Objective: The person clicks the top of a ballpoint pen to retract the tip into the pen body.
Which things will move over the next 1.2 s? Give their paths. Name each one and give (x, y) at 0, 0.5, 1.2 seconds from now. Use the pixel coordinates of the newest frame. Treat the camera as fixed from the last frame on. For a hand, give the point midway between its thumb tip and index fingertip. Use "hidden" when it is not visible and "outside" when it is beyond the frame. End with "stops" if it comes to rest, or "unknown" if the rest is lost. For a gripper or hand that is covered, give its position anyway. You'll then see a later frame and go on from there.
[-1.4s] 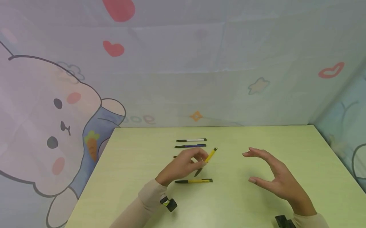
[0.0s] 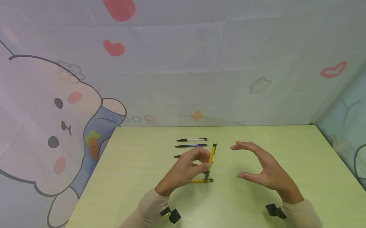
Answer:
right hand: (233, 156) (226, 155) (218, 153)

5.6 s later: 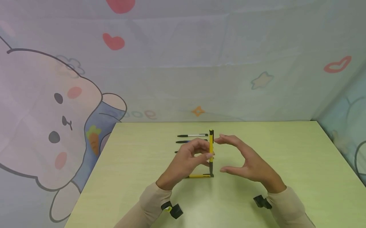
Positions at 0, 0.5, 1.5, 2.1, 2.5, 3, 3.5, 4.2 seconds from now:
yellow ballpoint pen: (211, 153) (206, 154) (198, 154) (196, 156) (196, 158) (193, 162) stops
left hand: (209, 150) (205, 150) (198, 151) (198, 153) (197, 155) (195, 158) stops
right hand: (217, 151) (224, 153) (235, 158) (240, 161) (243, 163) (246, 163) (248, 164) (249, 164)

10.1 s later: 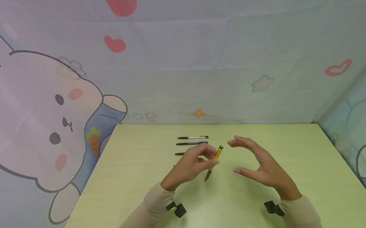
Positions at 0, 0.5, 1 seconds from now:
right hand: (231, 152) (225, 150) (220, 151)

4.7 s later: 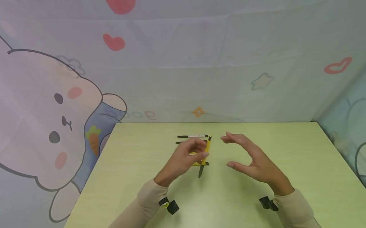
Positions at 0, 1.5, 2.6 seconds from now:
yellow ballpoint pen: (205, 157) (195, 173) (193, 180)
left hand: (206, 148) (199, 168) (196, 175)
right hand: (223, 147) (232, 150) (232, 149)

